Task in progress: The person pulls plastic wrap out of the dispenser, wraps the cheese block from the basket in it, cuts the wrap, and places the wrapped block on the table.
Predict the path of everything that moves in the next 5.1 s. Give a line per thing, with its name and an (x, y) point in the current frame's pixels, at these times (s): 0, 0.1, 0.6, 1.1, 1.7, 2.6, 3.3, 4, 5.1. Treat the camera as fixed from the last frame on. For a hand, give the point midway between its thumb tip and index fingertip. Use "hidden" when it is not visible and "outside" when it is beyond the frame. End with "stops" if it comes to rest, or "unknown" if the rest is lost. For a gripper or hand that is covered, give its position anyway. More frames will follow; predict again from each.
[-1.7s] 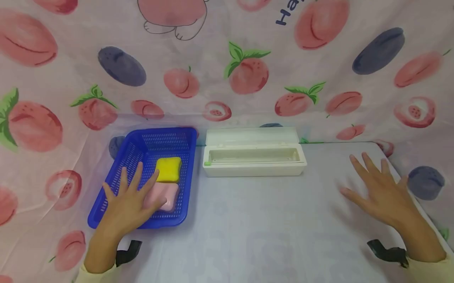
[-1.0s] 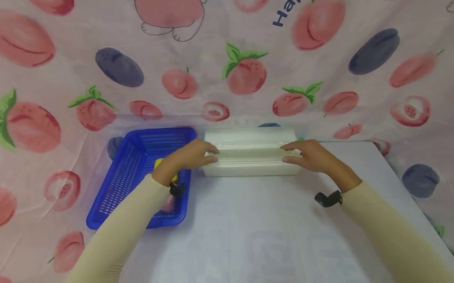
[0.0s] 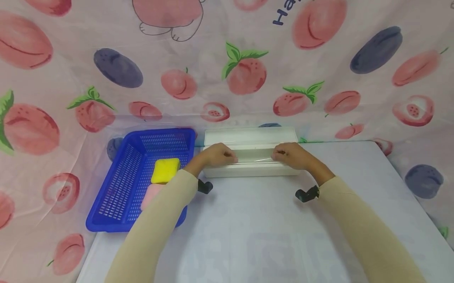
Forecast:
clear plastic wrap sheet: (254, 160) (254, 160) (254, 159) (253, 157) (252, 155) (255, 156) (255, 163) (257, 171) (259, 178)
left hand: (238, 162) (237, 163) (234, 160) (231, 159) (228, 156) (227, 157) (226, 173) (227, 191) (227, 201)
right hand: (275, 158) (275, 158) (274, 154) (274, 156) (279, 155) (287, 156) (291, 166) (296, 181) (302, 189)

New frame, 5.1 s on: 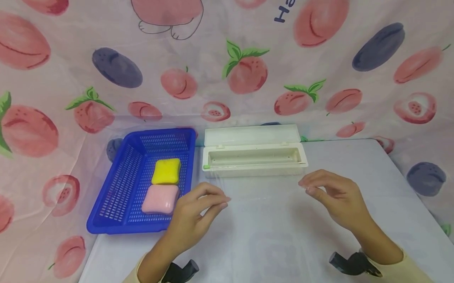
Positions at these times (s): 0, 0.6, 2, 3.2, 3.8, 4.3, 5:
clear plastic wrap sheet: (261, 178) (263, 181) (259, 216) (258, 219) stops
left hand: (229, 202) (230, 204) (238, 274) (242, 233) (239, 232) unknown
right hand: (304, 189) (313, 189) (297, 264) (287, 230) stops

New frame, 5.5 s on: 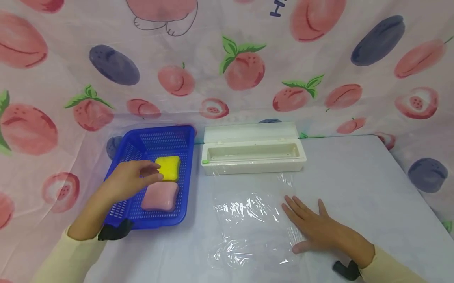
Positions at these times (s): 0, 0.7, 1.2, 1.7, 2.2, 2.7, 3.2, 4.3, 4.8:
pink cheese block: (160, 196) (160, 196) (160, 195) (160, 194) (157, 187) (167, 184) (174, 180) (251, 214) (258, 218)
left hand: (164, 173) (152, 194) (151, 193) (153, 191) (145, 184) (153, 182) (158, 181) (236, 211) (246, 214)

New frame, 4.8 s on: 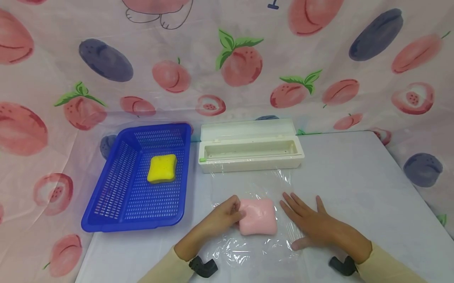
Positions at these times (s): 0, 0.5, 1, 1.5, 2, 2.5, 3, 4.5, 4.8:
clear plastic wrap sheet: (255, 215) (255, 215) (255, 215) (255, 215) (255, 215) (254, 213) (254, 209) (254, 203) (254, 202)
left hand: (244, 212) (244, 214) (245, 215) (243, 217) (229, 264) (222, 263) (221, 249) (220, 220) (221, 213)

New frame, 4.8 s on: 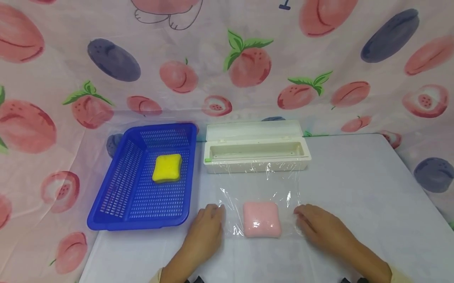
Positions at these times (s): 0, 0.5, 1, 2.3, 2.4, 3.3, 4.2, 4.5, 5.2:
pink cheese block: (262, 219) (262, 219) (262, 218) (259, 200) (259, 199) (259, 186) (257, 180) stops
clear plastic wrap sheet: (260, 204) (260, 204) (260, 204) (259, 190) (259, 189) (259, 182) (257, 179) stops
left hand: (226, 215) (256, 231) (256, 227) (253, 201) (253, 199) (251, 179) (242, 176) (215, 167) (213, 160)
right hand: (295, 218) (275, 231) (272, 227) (272, 194) (271, 192) (265, 177) (262, 178) (247, 163) (214, 156)

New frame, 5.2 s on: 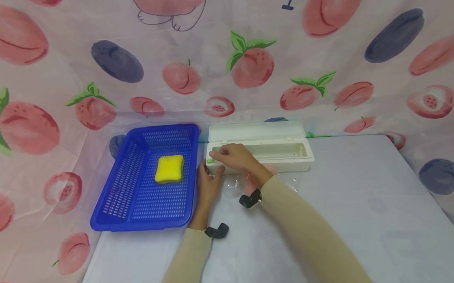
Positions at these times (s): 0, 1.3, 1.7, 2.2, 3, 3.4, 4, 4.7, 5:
green slide cutter: (211, 161) (214, 161) (217, 160) (225, 160) (253, 159) (258, 158) (260, 158) (287, 156) (301, 156)
right hand: (217, 157) (218, 160) (219, 160) (227, 159) (256, 159) (261, 160) (264, 159) (296, 158) (308, 158)

